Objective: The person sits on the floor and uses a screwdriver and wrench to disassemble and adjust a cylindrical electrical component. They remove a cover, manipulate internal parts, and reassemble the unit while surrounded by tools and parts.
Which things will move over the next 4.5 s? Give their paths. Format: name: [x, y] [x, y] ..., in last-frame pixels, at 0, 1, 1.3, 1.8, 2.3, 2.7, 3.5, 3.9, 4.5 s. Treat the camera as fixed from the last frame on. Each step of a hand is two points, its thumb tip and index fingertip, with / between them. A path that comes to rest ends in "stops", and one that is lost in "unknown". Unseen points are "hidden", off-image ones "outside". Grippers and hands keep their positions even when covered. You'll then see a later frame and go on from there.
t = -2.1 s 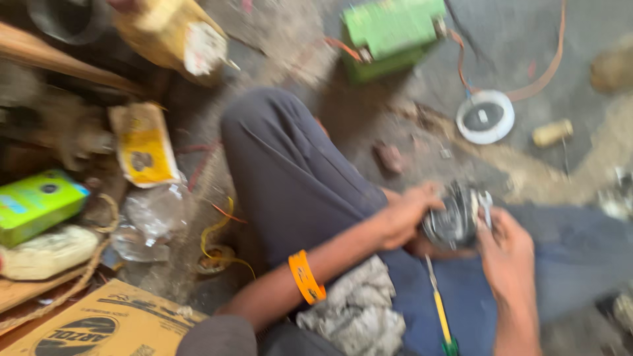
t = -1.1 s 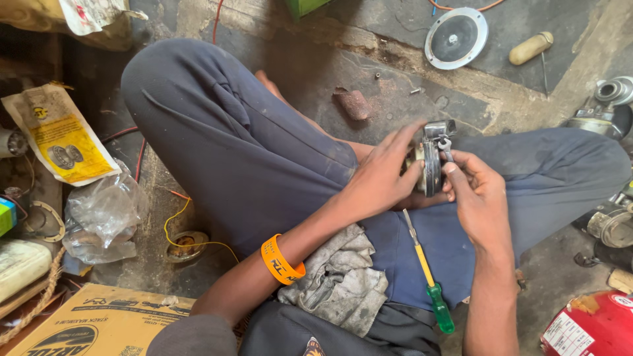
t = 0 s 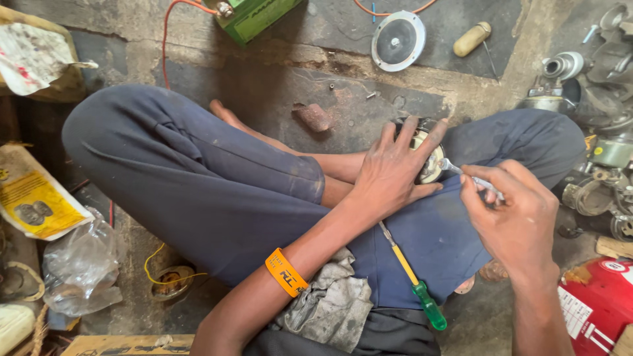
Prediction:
black snail horn unit: [423, 152] [430, 157] [429, 150] [424, 142] [423, 138] [422, 133] [413, 123] [401, 131] [407, 131]
small silver wrench: [473, 179] [467, 188] [469, 161] [460, 139] [461, 142] [452, 138] [428, 91] [415, 66] [422, 69]
green and yellow screwdriver: [411, 276] [411, 276] [411, 276] [411, 276] [411, 276] [411, 276] [411, 276] [397, 275] [457, 202]
left hand: [438, 190]/[443, 120] [420, 191]/[456, 144] [418, 181]/[450, 136] [414, 172]/[451, 133] [419, 167]/[452, 128] [429, 157]/[447, 123] [428, 130]/[424, 97] [414, 121]/[403, 102] [419, 130]/[410, 115]
right hand: [466, 180]/[466, 167] [461, 188]/[462, 188] [466, 161]/[465, 155] [468, 139]/[459, 138] [466, 143]/[464, 138] [456, 137]/[460, 131] [499, 127]/[517, 103] [395, 298]/[410, 281] [476, 232]/[461, 207]

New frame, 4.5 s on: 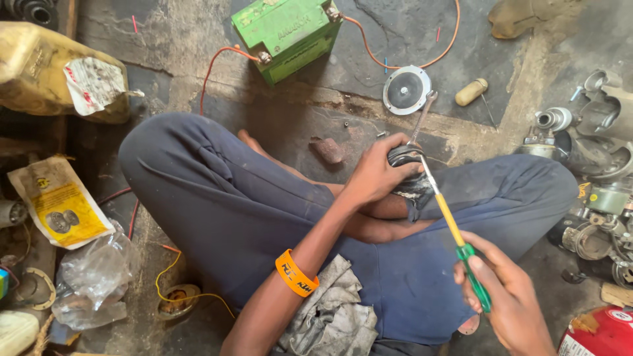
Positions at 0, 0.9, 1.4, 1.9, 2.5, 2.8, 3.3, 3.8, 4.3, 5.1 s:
black snail horn unit: [409, 168] [406, 170] [407, 169] [410, 169] [410, 165] [406, 173] [398, 182] [400, 179] [383, 159] [378, 163]
small silver wrench: [422, 117] [424, 120] [424, 119] [428, 121] [434, 123] [433, 140] [405, 143] [410, 137] [411, 126] hidden
green and yellow screwdriver: [456, 234] [450, 236] [449, 236] [454, 235] [463, 237] [443, 246] [456, 232] [486, 219] [445, 217] [441, 213]
left hand: [420, 167]/[412, 154] [415, 167]/[413, 153] [416, 166]/[411, 152] [417, 167]/[413, 150] [417, 167]/[415, 142] [414, 177]/[412, 154] [400, 182]/[397, 155] [407, 178]/[401, 155] [393, 166]/[392, 136] [384, 162]/[381, 134]
right hand: [476, 265]/[461, 240] [459, 263]/[456, 235] [454, 263]/[453, 236] [463, 265]/[460, 237] [489, 261]/[467, 238] [465, 270]/[435, 252] [471, 248]/[455, 231] [495, 251]/[503, 211] [459, 239]/[449, 218] [458, 239]/[455, 214]

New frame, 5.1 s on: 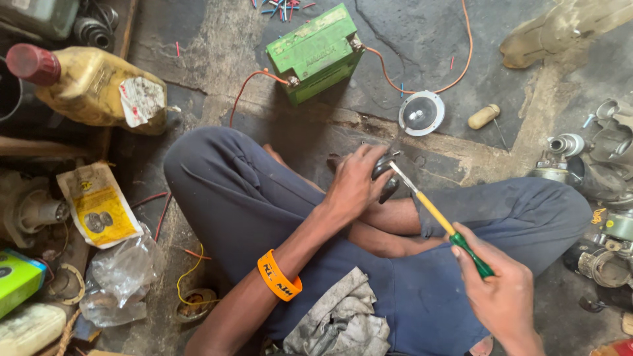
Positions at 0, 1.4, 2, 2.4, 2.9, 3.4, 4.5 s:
small silver wrench: hidden [419, 143] [422, 147] [420, 144] [429, 151] [413, 133] [402, 128]
green and yellow screwdriver: [445, 224] [444, 234] [440, 227] [437, 249] [436, 228] [437, 242] [434, 240]
left hand: [390, 173]/[387, 147] [397, 184]/[398, 157] [398, 186]/[399, 157] [401, 186]/[400, 158] [400, 186]/[401, 158] [401, 180]/[397, 152] [398, 177]/[394, 153]
right hand: [462, 252]/[460, 227] [456, 252]/[440, 236] [442, 239]/[435, 224] [445, 246]/[426, 234] [437, 241]/[429, 220] [433, 249]/[423, 219] [446, 265]/[436, 232]

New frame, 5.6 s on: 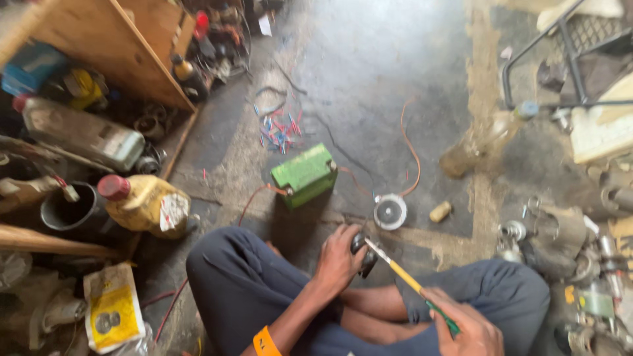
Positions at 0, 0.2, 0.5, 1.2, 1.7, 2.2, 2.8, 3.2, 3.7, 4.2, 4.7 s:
small silver wrench: [371, 211] [370, 208] [382, 227] [372, 220] [375, 218] [372, 219] [376, 220] stops
green and yellow screwdriver: [415, 287] [416, 285] [415, 306] [407, 307] [417, 307] [419, 300] [413, 306] [407, 314] [409, 300] [404, 297] [419, 255]
left hand: [367, 244]/[361, 224] [367, 246]/[360, 227] [372, 255]/[366, 234] [365, 256]/[361, 234] stops
right hand: [434, 314]/[429, 290] [444, 317]/[439, 293] [441, 324]/[419, 311] [423, 336]/[416, 315] [449, 322]/[427, 306] [432, 327]/[435, 302] [433, 333]/[431, 306] [410, 337]/[408, 314] [406, 302]/[405, 295] [399, 290]/[394, 285] [405, 250]/[399, 246]

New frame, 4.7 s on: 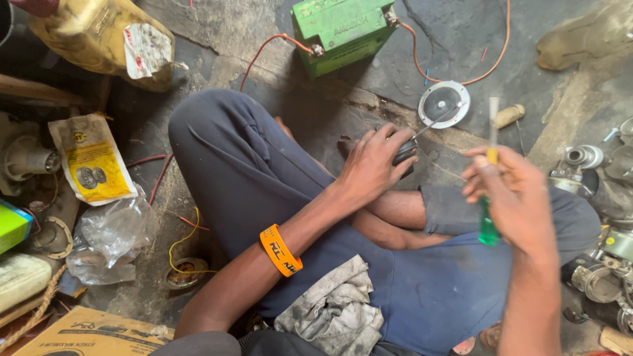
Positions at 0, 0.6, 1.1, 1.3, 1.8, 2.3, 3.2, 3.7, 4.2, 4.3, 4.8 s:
black snail horn unit: [404, 155] [405, 154] [397, 150] [394, 151] [374, 126] [400, 151] [403, 147] [392, 134] [393, 137] stops
small silver wrench: [437, 119] [446, 123] [451, 121] [472, 121] [478, 135] [469, 118] stops
green and yellow screwdriver: [492, 173] [456, 149] [464, 141] [487, 139] [492, 155] [452, 152] [439, 151] [448, 162] [453, 156] [455, 151] [453, 156]
left hand: [413, 160]/[413, 132] [408, 166]/[413, 136] [405, 157]/[406, 131] [401, 158]/[404, 127] [386, 120]/[372, 98] [410, 151]/[402, 124] [398, 152]/[402, 125] [394, 133]/[382, 107] [402, 136]/[389, 110] [403, 137]/[393, 112] [400, 139]/[394, 118]
right hand: [473, 162]/[464, 155] [426, 137]/[420, 137] [438, 130]/[432, 128] [463, 125]/[455, 123] [477, 139]/[484, 132] [429, 143]/[427, 143] [414, 140]/[415, 144] [429, 146]/[424, 138] [448, 151]/[442, 122] [448, 160]/[445, 134] [457, 171]/[445, 138]

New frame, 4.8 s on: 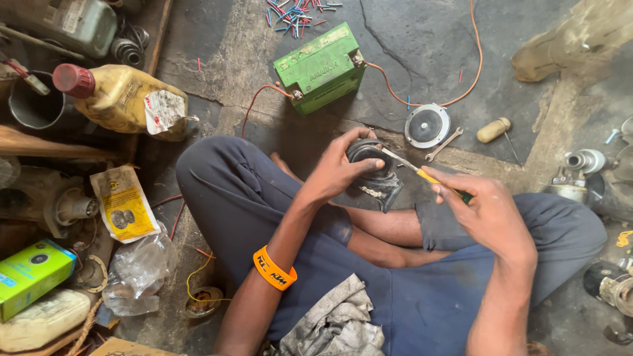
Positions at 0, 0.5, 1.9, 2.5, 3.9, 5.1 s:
black snail horn unit: [374, 169] [374, 175] [389, 172] [380, 172] [386, 157] [396, 164]
green and yellow screwdriver: [433, 179] [433, 182] [427, 163] [417, 154] [443, 161] [426, 174]
left hand: [382, 167]/[376, 148] [381, 170]/[376, 150] [393, 178]/[389, 148] [386, 165]/[377, 147] [360, 127]/[382, 137] [389, 164]/[396, 132]
right hand: [439, 193]/[423, 163] [438, 192]/[426, 168] [408, 171]/[410, 165] [404, 160]/[404, 160] [412, 182]/[415, 156] [397, 204]/[410, 144]

